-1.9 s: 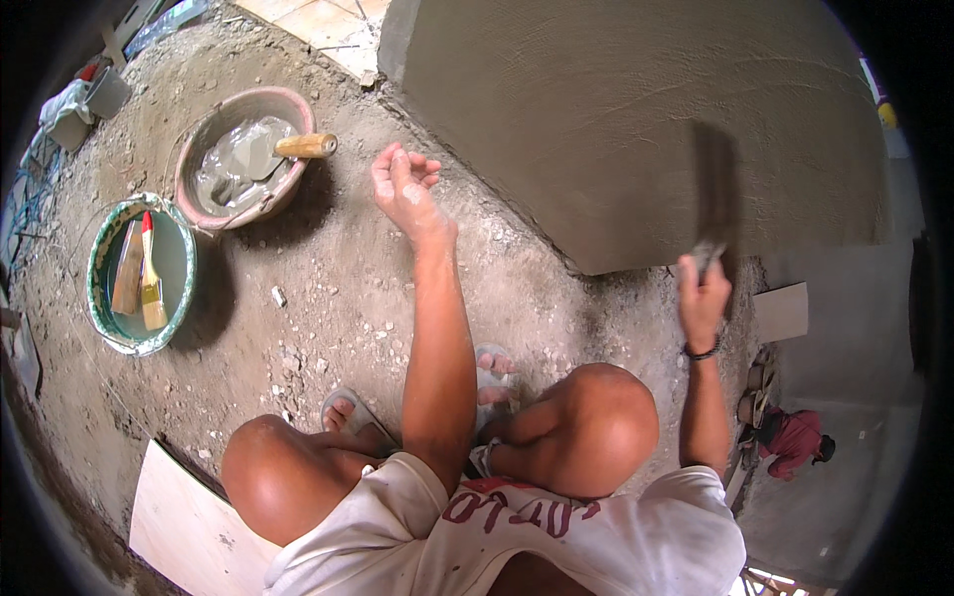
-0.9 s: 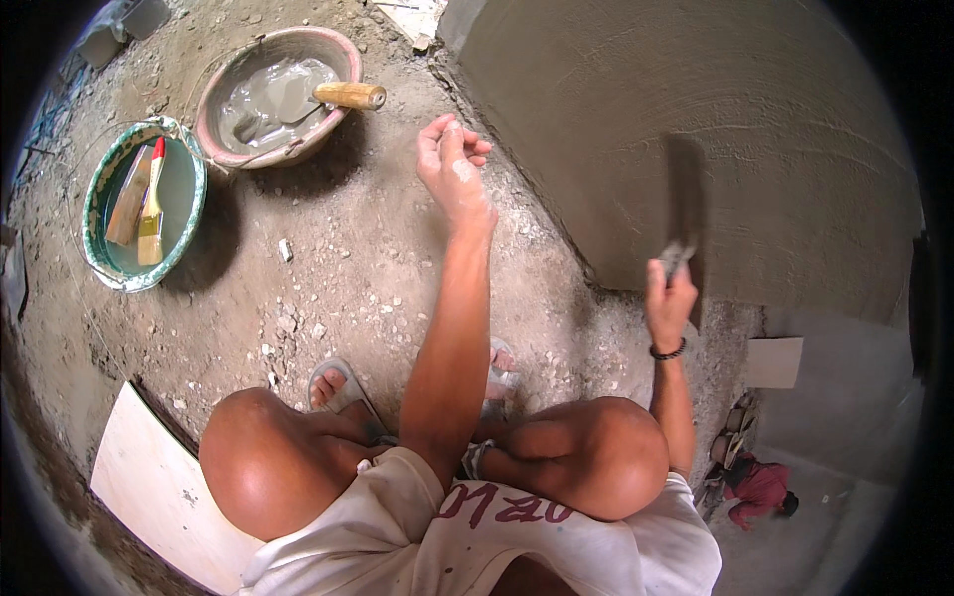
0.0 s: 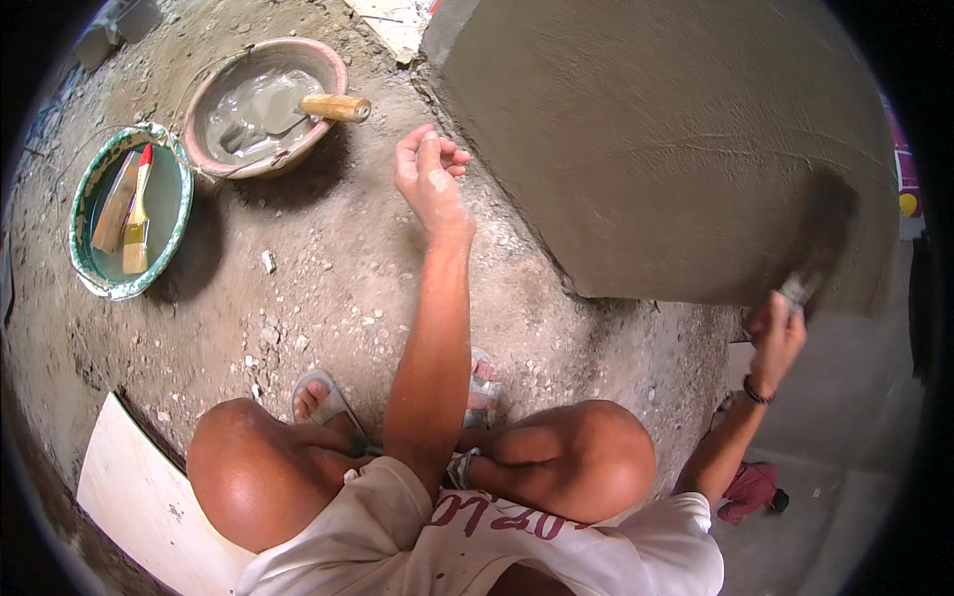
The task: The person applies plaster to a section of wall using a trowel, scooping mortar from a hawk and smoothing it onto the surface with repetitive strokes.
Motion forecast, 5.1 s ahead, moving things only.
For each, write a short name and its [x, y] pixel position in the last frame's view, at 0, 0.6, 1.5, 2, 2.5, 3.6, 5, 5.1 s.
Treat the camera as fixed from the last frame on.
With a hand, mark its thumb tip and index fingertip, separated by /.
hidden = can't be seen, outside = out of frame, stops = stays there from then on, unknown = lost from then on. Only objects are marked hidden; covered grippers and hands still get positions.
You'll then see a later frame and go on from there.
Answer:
rectangular metal plastering trowel: [809, 253] [545, 236] [545, 195] [624, 148] [883, 251] [696, 257] [834, 367] [834, 378]
right hand: [778, 293]/[770, 301] [527, 252]/[542, 256] [525, 226]/[542, 225] [598, 186]/[613, 195] [865, 278]/[853, 280] [675, 296]/[686, 301] [823, 401]/[818, 411] [820, 410]/[815, 419]

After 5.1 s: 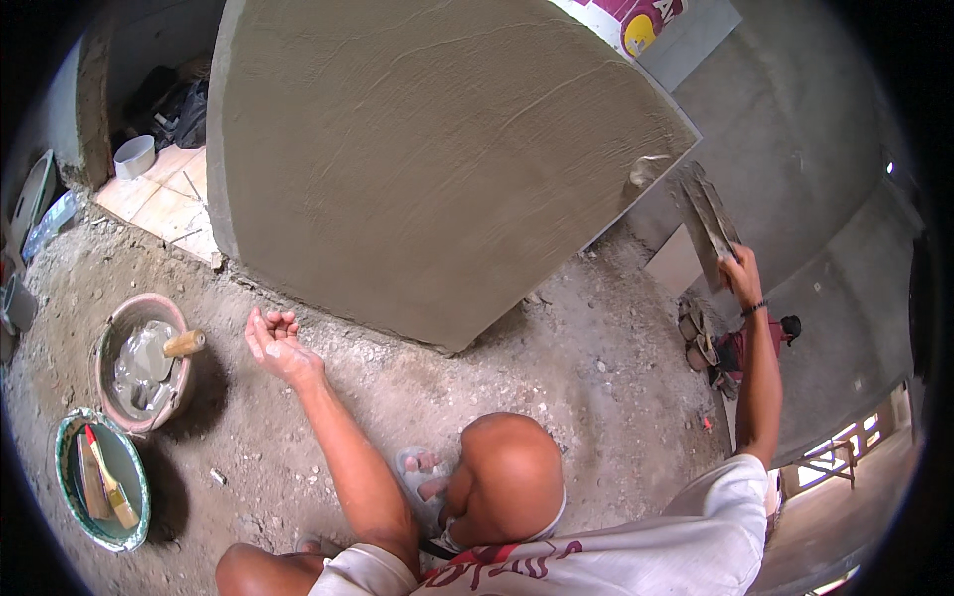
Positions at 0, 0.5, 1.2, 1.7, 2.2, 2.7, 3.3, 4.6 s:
rectangular metal plastering trowel: [711, 223] [633, 220] [732, 229] [586, 195] [588, 333] [473, 370] [546, 246] [439, 344]
left hand: [256, 318]/[259, 309] [275, 304]/[278, 295] [267, 308]/[270, 299] [269, 310]/[274, 302] [267, 315]/[270, 307] [277, 313]/[279, 304] [269, 312]/[274, 306] [240, 322]/[244, 315]
right hand: [722, 257]/[726, 267] [650, 258]/[665, 254] [733, 249]/[729, 259] [610, 247]/[631, 243] [598, 359]/[613, 354] [472, 392]/[485, 380] [549, 290]/[569, 275] [442, 370]/[451, 359]

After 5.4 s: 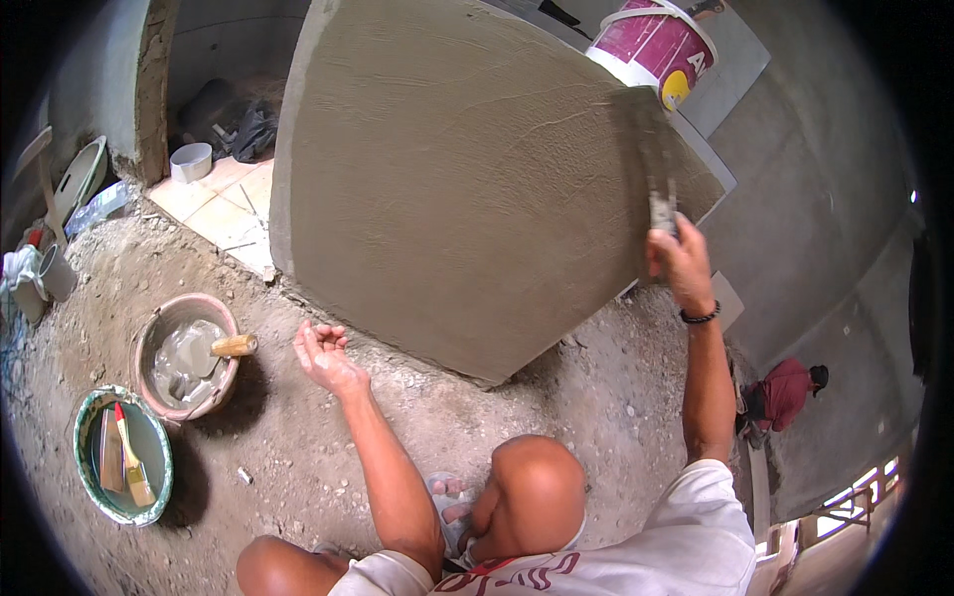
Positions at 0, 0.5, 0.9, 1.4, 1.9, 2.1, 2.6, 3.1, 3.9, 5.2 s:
rectangular metal plastering trowel: [653, 182] [600, 174] [377, 79] [500, 11] [400, 43] [375, 57] [541, 116] [683, 267] [612, 27] [740, 115]
left hand: [306, 330]/[308, 321] [285, 331]/[287, 321] [253, 330]/[255, 319] [243, 331]/[245, 319] [238, 340]/[240, 327] [231, 339]/[233, 326] [248, 338]/[251, 324] [268, 330]/[269, 319] [232, 330]/[235, 315] [271, 297]/[275, 280]
right hand: [654, 234]/[656, 235] [595, 219]/[588, 217] [361, 100]/[362, 109] [511, 1]/[504, 9] [367, 68]/[367, 76] [341, 78]/[346, 84] [515, 137]/[512, 144] [690, 279]/[679, 273] [640, 32]/[665, 63] [728, 154]/[733, 160]

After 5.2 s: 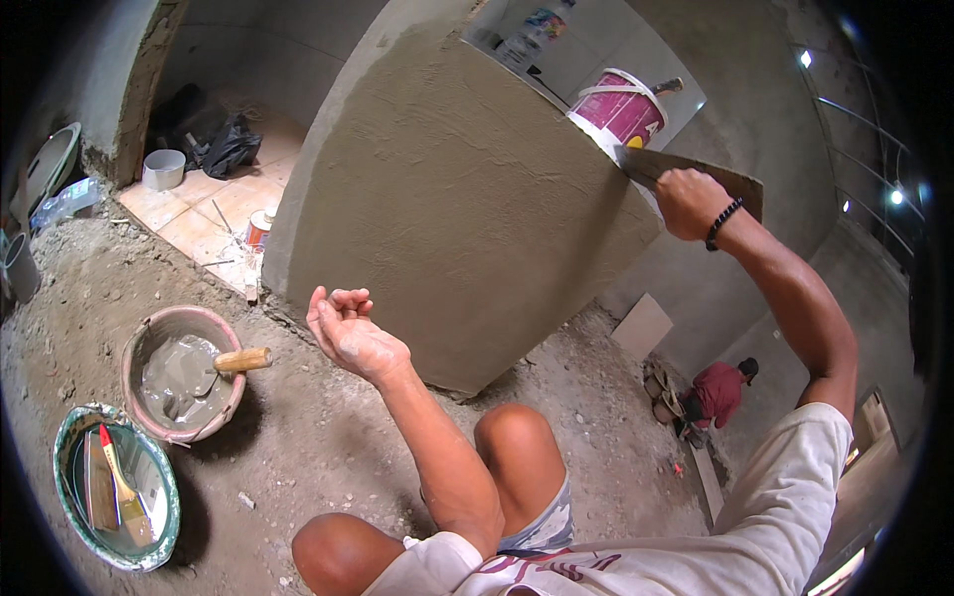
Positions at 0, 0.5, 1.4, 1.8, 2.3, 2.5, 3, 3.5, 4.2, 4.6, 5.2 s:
rectangular metal plastering trowel: [686, 179] [715, 265] [672, 281] [565, 257] [356, 293] [346, 324] [364, 262] [439, 106] [356, 276] [419, 128] [539, 71]
left hand: [320, 305]/[320, 289] [315, 311]/[315, 297] [619, 180]/[605, 146] [702, 50]/[688, 27] unknown
right hand: [675, 204]/[677, 208] [718, 285]/[723, 292] [679, 296]/[670, 294] [565, 312]/[558, 305] [365, 326]/[378, 313] [347, 353]/[358, 341] [368, 295]/[388, 289] [448, 130]/[460, 137] [356, 307]/[374, 295] [417, 165]/[434, 168] [528, 87]/[530, 102]

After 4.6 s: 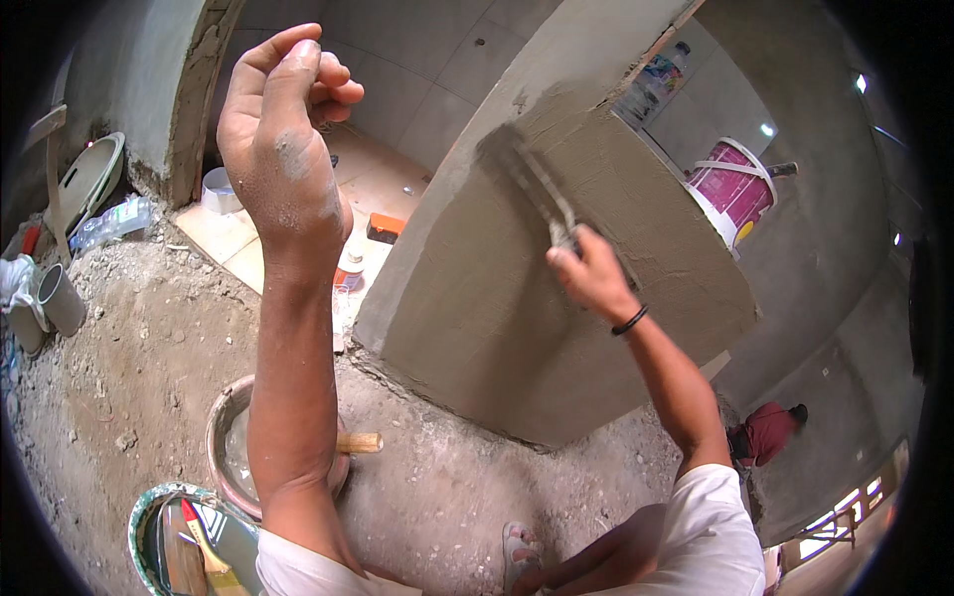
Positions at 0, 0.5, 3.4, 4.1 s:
rectangular metal plastering trowel: [552, 206] [696, 174] [469, 405] [589, 220]
left hand: [296, 54]/[320, 37] [297, 25]/outside [465, 61]/[486, 73] [469, 52]/[477, 45]
right hand: [549, 252]/[565, 252] [685, 193]/[682, 207] [469, 435]/[482, 422] [597, 267]/[608, 273]

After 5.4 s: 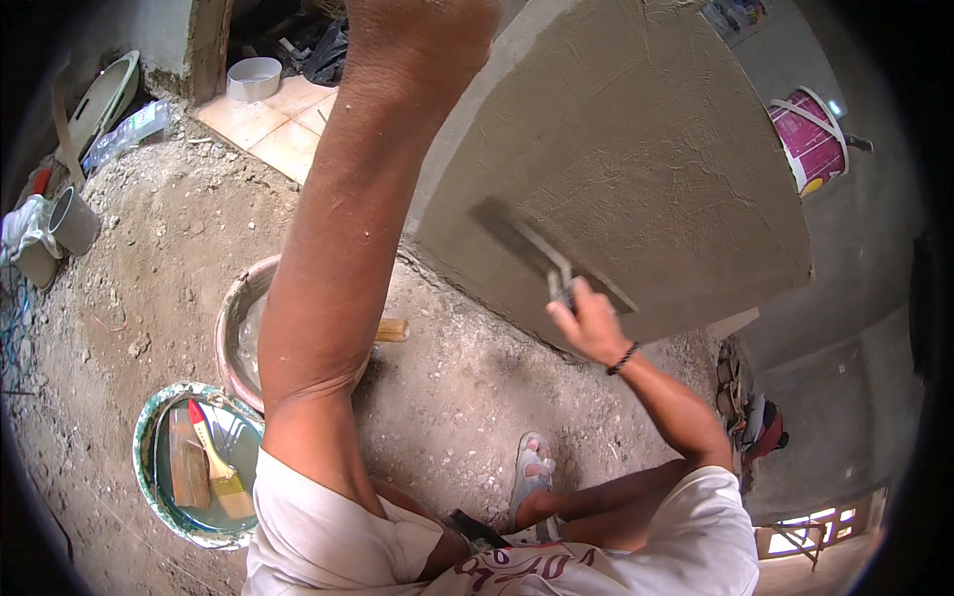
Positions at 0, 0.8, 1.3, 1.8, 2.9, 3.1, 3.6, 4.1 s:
rectangular metal plastering trowel: [555, 256] [558, 271] [514, 284] [476, 284] [700, 92] [759, 148] [496, 308] [616, 202]
right hand: [552, 308]/[571, 299] [553, 315]/[574, 310] [505, 317]/[524, 307] [469, 309]/[484, 300] [693, 116]/[693, 128] [717, 168]/[712, 179] [493, 335]/[505, 324] [601, 239]/[618, 235]

